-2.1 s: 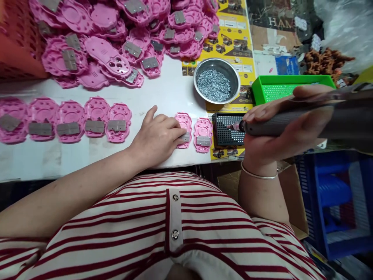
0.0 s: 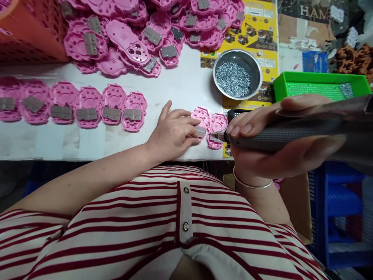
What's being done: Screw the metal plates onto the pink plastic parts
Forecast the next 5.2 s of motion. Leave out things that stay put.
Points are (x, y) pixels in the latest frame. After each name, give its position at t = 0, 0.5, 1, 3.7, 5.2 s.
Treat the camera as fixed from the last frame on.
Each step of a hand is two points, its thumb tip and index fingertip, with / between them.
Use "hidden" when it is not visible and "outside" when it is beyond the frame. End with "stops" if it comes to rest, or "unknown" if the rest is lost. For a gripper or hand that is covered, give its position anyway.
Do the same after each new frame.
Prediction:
gray electric screwdriver: (300, 132) (293, 124) (293, 120) (293, 127) hidden
left hand: (199, 138)/(197, 138) (200, 132)/(198, 136) (196, 131)/(195, 137) (199, 142)/(202, 125) (198, 139)/(197, 128)
right hand: (303, 136)/(297, 100) (298, 120)/(287, 92) (292, 121)/(278, 93) unknown

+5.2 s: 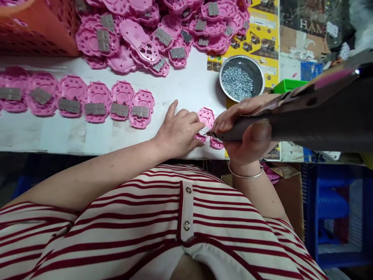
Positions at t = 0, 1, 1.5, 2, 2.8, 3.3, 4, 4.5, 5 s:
gray electric screwdriver: hidden (298, 129) (304, 126) (309, 125) (346, 113) (329, 119) (293, 132) (286, 119) (291, 113)
left hand: (201, 139)/(201, 129) (201, 131)/(207, 126) (201, 130)/(206, 130) (201, 131)/(206, 128) (201, 141)/(202, 127) (216, 143)/(218, 138) (203, 140)/(203, 126) (205, 140)/(205, 128) (204, 137)/(205, 127)

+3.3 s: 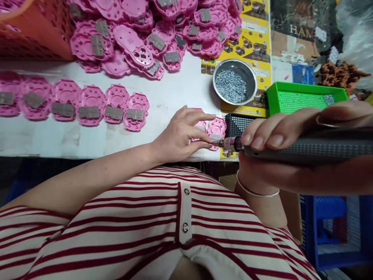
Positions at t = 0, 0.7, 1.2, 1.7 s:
gray electric screwdriver: (312, 119) (275, 132) (270, 119) (278, 113)
left hand: (210, 144)/(212, 139) (198, 142)/(198, 128) (200, 141)/(200, 129) (199, 138)/(200, 128)

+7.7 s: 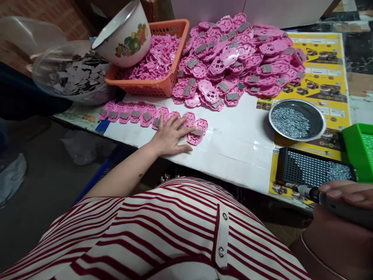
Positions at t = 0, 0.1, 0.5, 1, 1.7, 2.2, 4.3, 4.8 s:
pink plastic part with metal plate: (198, 131) (198, 131) (200, 132) (239, 157) (250, 166) (248, 165) (264, 173) (263, 171)
pink plastic part with metal plate: (187, 122) (187, 122) (188, 124) (231, 146) (247, 156) hidden (255, 155) (255, 155)
pink plastic part with metal plate: (173, 121) (173, 121) (174, 121) (212, 137) (226, 142) (225, 140) (225, 145) (225, 145)
left hand: (192, 148)/(194, 127) (192, 148)/(195, 127) (197, 145)/(198, 128) (231, 172)/(236, 151) (253, 169)/(252, 165) (252, 166)/(251, 158) (274, 192)/(291, 184) (273, 191)/(273, 191)

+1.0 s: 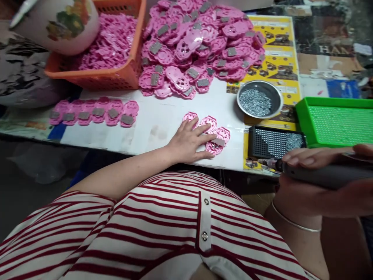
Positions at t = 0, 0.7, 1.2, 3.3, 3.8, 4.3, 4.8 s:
gray electric screwdriver: (326, 171) (362, 184) (358, 179) hidden hidden (365, 175) (356, 168)
pink plastic part with metal plate: (218, 141) (229, 147) (227, 147) (240, 151) (239, 149) stops
pink plastic part with metal plate: (206, 130) (221, 137) hidden (229, 134) stops
pink plastic part with metal plate: (189, 124) (202, 127) (202, 125) (202, 130) stops
left hand: (213, 156)/(215, 135) (232, 149)/(231, 146) (230, 146)/(229, 140) (250, 166)/(263, 156) (249, 165)/(249, 165) (237, 157)/(237, 158) (239, 157)/(238, 162)
right hand: outside/(365, 148) outside outside unknown

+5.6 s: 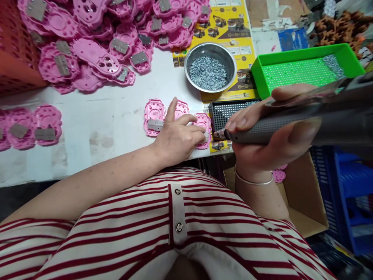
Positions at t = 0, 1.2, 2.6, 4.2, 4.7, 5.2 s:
gray electric screwdriver: (300, 123) (291, 111) (300, 132) (288, 114) (308, 120) (332, 128)
left hand: (200, 136)/(205, 143) (201, 133)/(201, 139) (207, 143)/(207, 134) (204, 141)/(202, 132) (203, 139)/(201, 132) (202, 146)/(203, 129)
right hand: (291, 122)/(277, 92) (266, 116)/(254, 90) unknown

